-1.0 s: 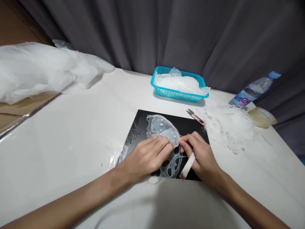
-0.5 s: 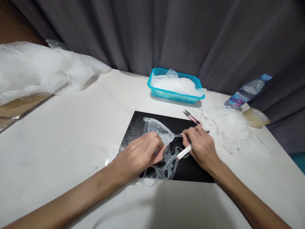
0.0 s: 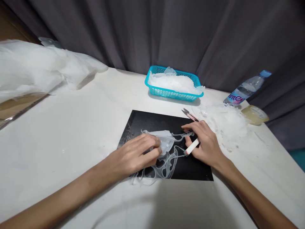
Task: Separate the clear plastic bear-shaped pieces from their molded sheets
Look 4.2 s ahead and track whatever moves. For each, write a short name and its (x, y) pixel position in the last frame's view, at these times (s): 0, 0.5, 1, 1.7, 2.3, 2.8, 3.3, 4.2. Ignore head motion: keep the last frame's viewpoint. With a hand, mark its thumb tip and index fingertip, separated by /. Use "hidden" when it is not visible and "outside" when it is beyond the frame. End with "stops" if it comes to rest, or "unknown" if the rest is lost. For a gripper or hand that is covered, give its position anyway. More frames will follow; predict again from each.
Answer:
white craft knife: (194, 145) (184, 156) (189, 152) (192, 154) (187, 159) (194, 146) (188, 169) (185, 161)
small clear plastic bear piece: (163, 141) (164, 145) (162, 141) (163, 141) (161, 138) (155, 139) (163, 142) (165, 142)
left hand: (155, 153)/(159, 158) (165, 153)/(170, 141) (163, 147)/(162, 145) (165, 148)/(167, 150) (166, 148)/(171, 146) (158, 129)/(152, 132) (164, 144)/(163, 144) (160, 138)/(159, 139)
right hand: (187, 136)/(183, 131) (175, 140)/(172, 141) (175, 136)/(174, 141) (176, 141)/(178, 146) (177, 143)/(178, 144) (187, 132)/(188, 127) (177, 145)/(176, 146) (176, 144)/(175, 145)

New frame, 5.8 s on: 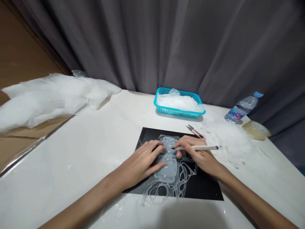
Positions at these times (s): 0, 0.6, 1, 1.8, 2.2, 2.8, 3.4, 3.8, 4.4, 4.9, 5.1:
white craft knife: (198, 148) (193, 158) (193, 161) (196, 173) (194, 173) (191, 168) (191, 171) (190, 173) stops
left hand: (166, 163)/(167, 154) (169, 163)/(167, 147) (170, 163)/(166, 147) (170, 163)/(166, 148) (171, 163)/(166, 148) (171, 163)/(166, 147) (172, 149)/(170, 157) (171, 152)/(167, 158) (169, 154)/(167, 157) (168, 154)/(167, 156) (170, 154)/(167, 156)
right hand: (182, 143)/(176, 150) (174, 157)/(173, 157) (175, 159)/(174, 159) (178, 161)/(177, 163) (176, 161)/(176, 164) (172, 158)/(170, 150) (176, 156)/(170, 149) (175, 157)/(172, 153) (175, 156)/(173, 154) (174, 155)/(173, 153) (174, 158)/(172, 154)

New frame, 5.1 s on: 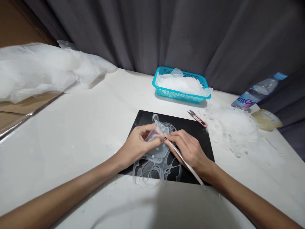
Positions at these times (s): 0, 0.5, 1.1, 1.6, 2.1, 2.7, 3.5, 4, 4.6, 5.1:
white craft knife: (184, 160) (188, 159) (183, 162) (190, 157) (189, 160) (190, 161) (187, 165) outside (267, 115) (204, 131)
tattered clear molded plastic sheet: (158, 154) (160, 153) (159, 153) (159, 153) (160, 152) (159, 153) (157, 156) (211, 114) (230, 129) hidden
left hand: (165, 139)/(162, 141) (167, 137)/(165, 138) (165, 139)/(164, 140) (165, 136)/(160, 142) (168, 136)/(165, 138) (167, 138)/(163, 142) (165, 132)/(163, 139) (156, 128)/(155, 120) (158, 135)/(159, 129) (130, 108)/(129, 110)
right hand: (168, 143)/(166, 139) (170, 140)/(167, 136) (169, 140)/(169, 134) (175, 135)/(172, 131) (172, 142)/(170, 135) (173, 142)/(170, 136) (167, 146)/(167, 136) (240, 93)/(239, 100) (248, 111)/(251, 118) (197, 121)/(199, 123)

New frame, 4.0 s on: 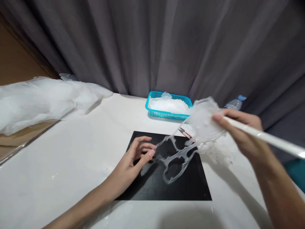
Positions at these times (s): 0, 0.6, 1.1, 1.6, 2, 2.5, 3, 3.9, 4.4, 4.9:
white craft knife: (262, 135) (243, 129) (196, 147) (183, 151) (180, 153) (181, 153) (181, 155) (176, 165) (183, 180) (186, 173)
tattered clear molded plastic sheet: (195, 134) (218, 143) hidden hidden hidden hidden hidden hidden hidden hidden
full clear molded plastic sheet: hidden hidden hidden hidden hidden (8, 67) (49, 76) (151, 150) (149, 162) (148, 165)
left hand: (152, 150)/(151, 142) (154, 156)/(154, 149) (129, 132)/(127, 134) (86, 119)/(83, 115) (69, 98)/(54, 89) outside outside (160, 169)/(163, 165) (92, 131)/(94, 134) (96, 136)/(97, 138)
right hand: (212, 118)/(214, 122) (228, 126)/(233, 132) (188, 138)/(191, 139) (179, 136)/(177, 130) (176, 138)/(173, 133) (174, 140)/(172, 136) (174, 140)/(171, 137) (166, 153)/(168, 133) (169, 157)/(161, 156) (177, 153)/(165, 144)

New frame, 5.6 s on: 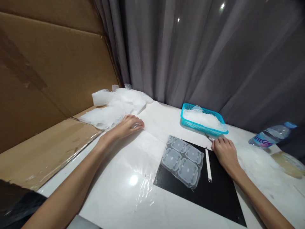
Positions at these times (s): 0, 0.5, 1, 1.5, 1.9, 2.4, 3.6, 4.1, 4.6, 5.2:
white craft knife: (208, 165) (208, 165) (208, 165) (208, 165) (208, 165) (208, 165) outside (223, 159) (235, 184) (224, 146)
full clear molded plastic sheet: (183, 162) (183, 162) (183, 162) (183, 162) (183, 162) (183, 162) (222, 150) (200, 168) (205, 188) (196, 171)
pink thread snips: (211, 139) (191, 143) (149, 128) (147, 130) (178, 130) (209, 139) hidden (220, 141) stops
left hand: (143, 127)/(143, 128) (142, 133)/(145, 128) (140, 132)/(143, 123) (141, 133)/(143, 123) (144, 130)/(145, 126) (149, 131)/(148, 129) (203, 125)/(201, 129) (200, 154)/(195, 143) (211, 181)/(206, 163) (186, 147)/(187, 136)
right hand: (215, 142)/(215, 145) (194, 139)/(194, 141) (148, 129)/(151, 130) (146, 129)/(146, 131) (177, 130)/(177, 132) (210, 139)/(210, 140) (271, 135)/(254, 149) (211, 145)/(212, 152) (214, 171)/(219, 171) (226, 144)/(216, 136)

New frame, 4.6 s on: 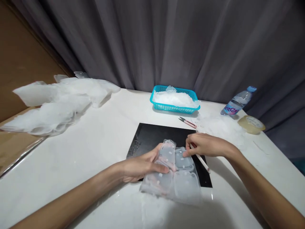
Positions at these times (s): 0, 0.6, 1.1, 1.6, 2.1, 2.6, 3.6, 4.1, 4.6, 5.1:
white craft knife: (201, 160) (185, 127) (198, 136) (198, 136) (201, 136) (197, 143) (195, 147) (198, 148) stops
full clear molded plastic sheet: (173, 173) (166, 157) (170, 155) (168, 156) (168, 156) (166, 158) stops
left hand: (172, 166)/(173, 148) (153, 136)/(153, 124) (175, 154)/(171, 135) (186, 191)/(177, 142) (179, 171)/(172, 140) (175, 153)/(174, 133) stops
right hand: (183, 153)/(189, 151) (189, 125)/(180, 118) (179, 132)/(184, 137) (182, 134)/(184, 138) (185, 131)/(182, 145) (181, 145)/(177, 145) (178, 148)/(178, 147) stops

